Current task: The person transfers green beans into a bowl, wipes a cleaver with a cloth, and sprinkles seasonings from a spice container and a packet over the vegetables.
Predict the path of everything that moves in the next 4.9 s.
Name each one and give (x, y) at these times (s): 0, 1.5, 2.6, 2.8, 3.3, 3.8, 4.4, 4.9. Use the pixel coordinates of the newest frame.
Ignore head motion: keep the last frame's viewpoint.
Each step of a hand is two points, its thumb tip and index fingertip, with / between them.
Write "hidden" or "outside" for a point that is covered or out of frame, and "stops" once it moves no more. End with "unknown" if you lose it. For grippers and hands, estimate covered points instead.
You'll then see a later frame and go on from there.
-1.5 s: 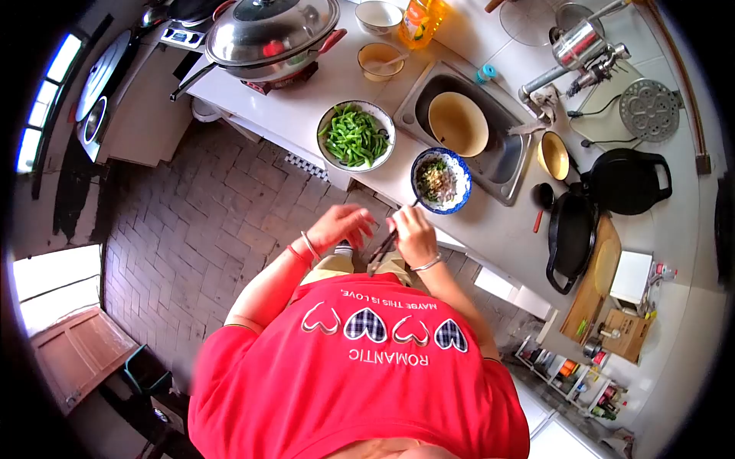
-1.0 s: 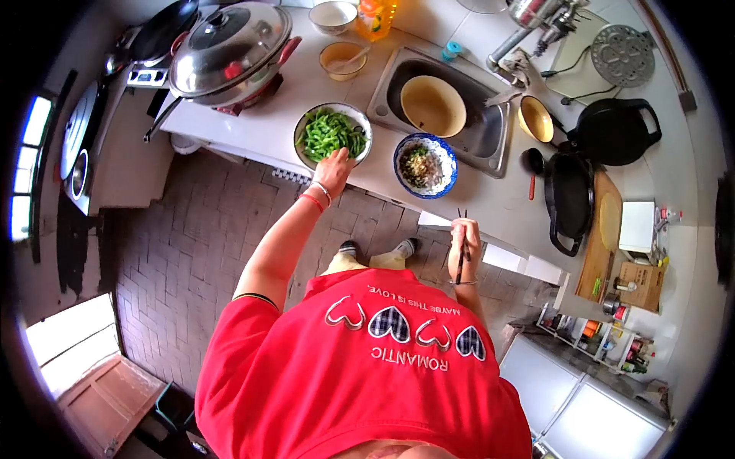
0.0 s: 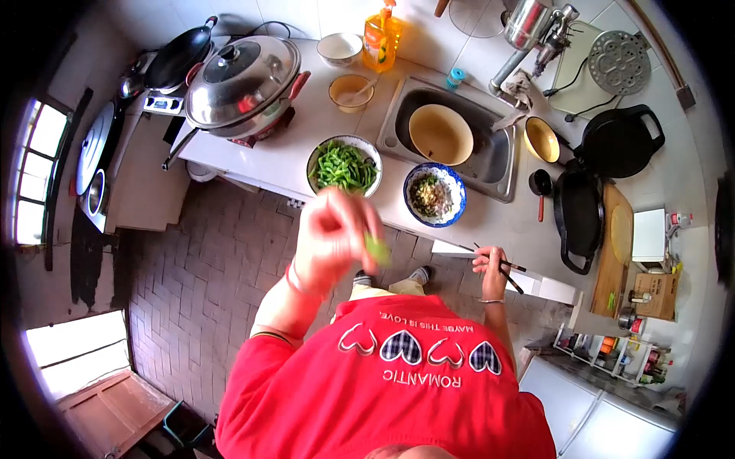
white bowl of green beans: (345, 168) (348, 172) (562, 332) (581, 324) (606, 283) (601, 275) (607, 277) (607, 277)
pair of dark chopsticks: (501, 266) (501, 359) (528, 397) (550, 396) (596, 362) (616, 322) (619, 312) (622, 335)
cleaver with wooden handle: hidden (623, 287) (623, 287) (623, 287) (623, 287) (623, 287) (623, 285) (625, 309)
left hand: (360, 245)/(352, 239) (325, 194)/(328, 186) (542, 335)/(543, 328) (567, 325)/(568, 320) (597, 285)/(596, 280) (592, 275)/(590, 270) (607, 318)/(607, 315) (614, 308)/(620, 295)
right hand: (497, 248)/(484, 251) (509, 351)/(495, 351) (534, 391)/(529, 388) (552, 391)/(553, 387) (594, 363)/(593, 360) (613, 325)/(612, 325) (617, 308)/(620, 305) (623, 332)/(618, 329)

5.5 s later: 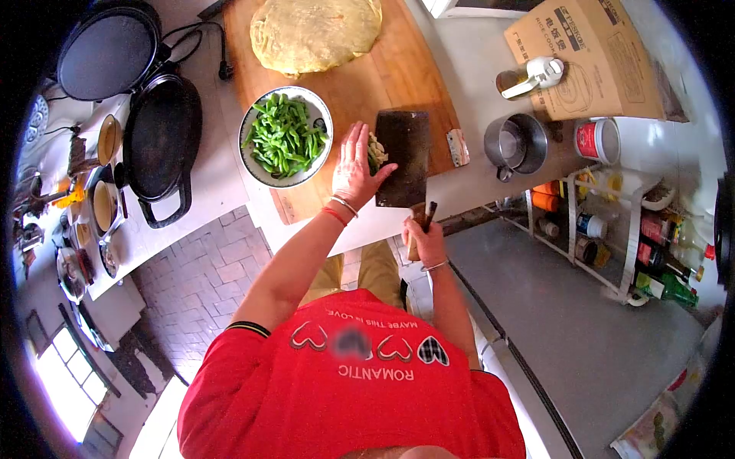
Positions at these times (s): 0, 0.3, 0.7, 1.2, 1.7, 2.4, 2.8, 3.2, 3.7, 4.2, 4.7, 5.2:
pair of dark chopsticks: (425, 225) (397, 222) (398, 251) (341, 204) (375, 228) (412, 228) (373, 217) (390, 221) (376, 240) (384, 282) (215, 327) (217, 327)
cleaver with wooden handle: (402, 161) (377, 160) (379, 172) (301, 151) (331, 151) (376, 140) (315, 144) (332, 142) (330, 146) (316, 150) (156, 287) (187, 312)
pile of chopped green pepper and garlic: (374, 155) (365, 153) (371, 168) (287, 133) (290, 127) stops
left hand: (393, 164)/(366, 125) (387, 160)/(359, 126) (381, 175)/(362, 138) (288, 133)/(279, 122) (263, 129)/(261, 124) (247, 127)/(243, 129) (277, 184)/(292, 154) (260, 174)/(264, 165) (270, 170)/(273, 152) (226, 256)/(230, 254) (183, 344)/(188, 331) (200, 325)/(205, 320)
right hand: (408, 220)/(406, 228) (376, 221)/(378, 230) (374, 242)/(375, 247) (317, 217)/(321, 224) (351, 230)/(355, 234) (380, 228)/(379, 229) (338, 229)/(338, 230) (351, 232)/(352, 243) (350, 237)/(354, 242) (351, 269)/(355, 262) (218, 324)/(195, 313) (209, 335)/(203, 325)

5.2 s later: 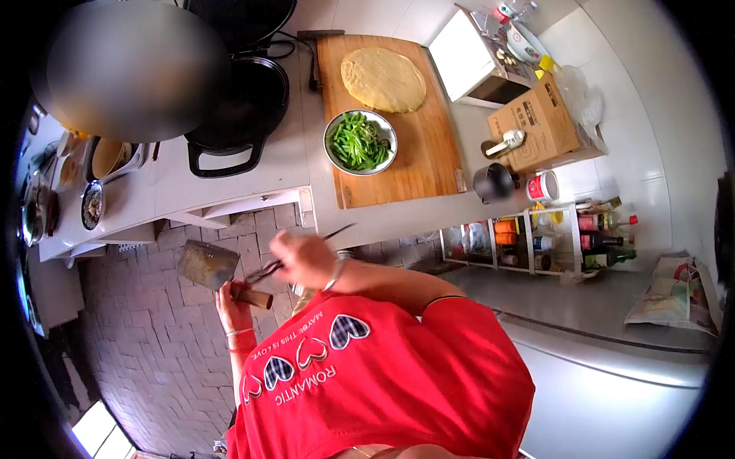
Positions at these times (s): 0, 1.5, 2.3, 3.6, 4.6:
cleaver with wooden handle: (210, 266) (118, 327) (74, 292) (71, 371) (73, 345)
brownish dishcloth: (125, 80) (125, 80) (122, 76) (70, 323) (74, 348)
left hand: (222, 285)/(230, 280) (135, 342)/(136, 345) (83, 305)/(85, 308) (85, 379)/(85, 379) (89, 356)/(86, 352)
right hand: (275, 266)/(279, 249) (137, 135)/(131, 132) (121, 65)/(126, 63) (63, 318)/(65, 326) (73, 348)/(66, 351)

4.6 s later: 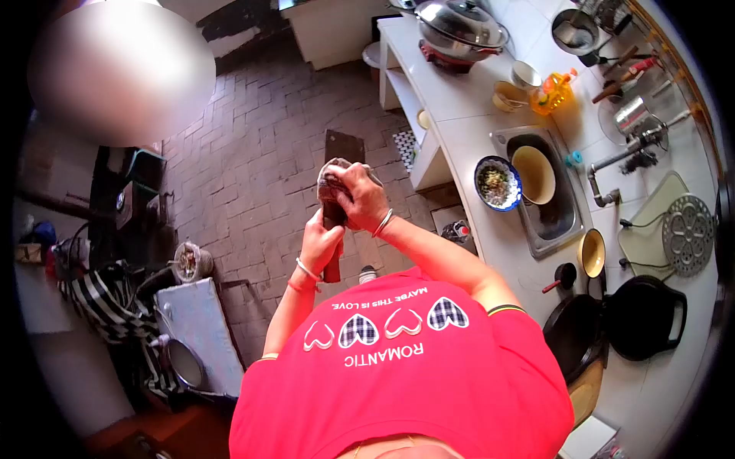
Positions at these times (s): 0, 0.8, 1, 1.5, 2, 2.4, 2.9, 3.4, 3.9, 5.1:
cleaver with wooden handle: (342, 178) (381, 187) (422, 183) (438, 196) (434, 196) (435, 199) (478, 257) (532, 349) (514, 444) (517, 455)
brownish dishcloth: (340, 184) (540, 232) (602, 230) (606, 204) (601, 203) stops
left hand: (340, 228)/(340, 216) (354, 222)/(352, 217) (389, 220)/(388, 213) (418, 231)/(416, 225) (425, 235)/(421, 227) (419, 236)/(417, 229) (431, 263)/(436, 259) (501, 343)/(497, 344) (490, 429)/(485, 429) (460, 370)/(458, 372)
right hand: (342, 188)/(334, 169) (545, 233)/(543, 224) (617, 216)/(618, 211) (608, 208)/(612, 203) (608, 208)/(612, 200) (611, 208)/(617, 196) (471, 339)/(467, 335) (470, 365)/(460, 353) (470, 450)/(473, 445) (507, 449)/(504, 452)

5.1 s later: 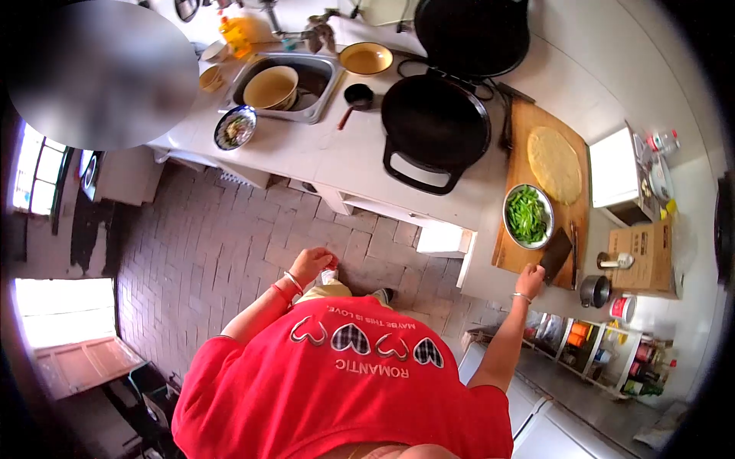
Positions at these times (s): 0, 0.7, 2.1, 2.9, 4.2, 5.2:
orange spice bottle: (577, 339) (577, 339) (577, 339) (582, 328) (592, 329) (497, 280)
orange bottle cap: hidden hidden hidden hidden (596, 317) (522, 281)
left hand: (330, 257)/(336, 261) (271, 283)/(280, 290) (437, 283)/(433, 286) (448, 298)/(442, 304) (551, 288)/(555, 279) (501, 296)/(508, 276)
right hand: (530, 262)/(534, 266) (512, 239)/(508, 231) (587, 356)/(586, 353) (585, 327)/(589, 331) (600, 330)/(606, 333) (516, 289)/(523, 270)

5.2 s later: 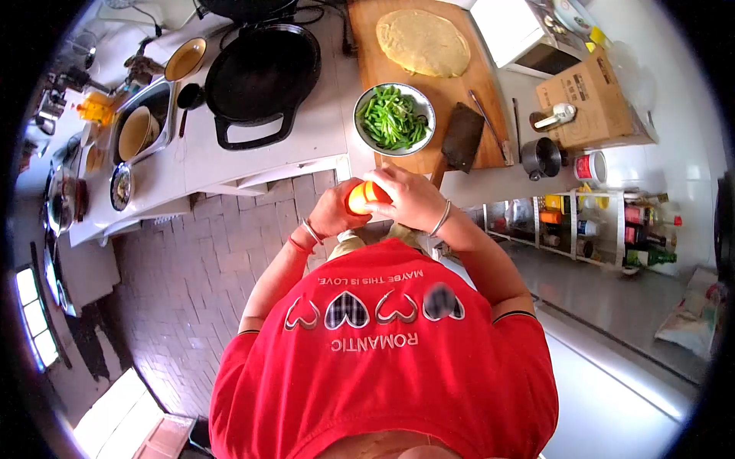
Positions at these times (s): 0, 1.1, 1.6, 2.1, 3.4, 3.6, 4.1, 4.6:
orange spice bottle: (359, 200) (386, 127) (377, 125) (376, 124) (375, 114) (378, 113) (389, 114) (391, 116)
orange bottle cap: (374, 192) (467, 129) (460, 132) (465, 131) (467, 128) (466, 130) (469, 135) (471, 137)
left hand: (370, 217)/(369, 190) (388, 137)/(385, 118) (373, 138)/(372, 119) (372, 135)/(372, 117) (374, 128)/(371, 110) (377, 125)/(374, 107) (387, 127)/(385, 108) (387, 130)/(386, 109)
right hand: (370, 204)/(369, 178) (464, 138)/(466, 121) (457, 143)/(458, 126) (462, 139)/(464, 122) (465, 137)/(466, 122) (462, 138)/(464, 122) (465, 141)/(467, 126) (468, 144)/(470, 128)

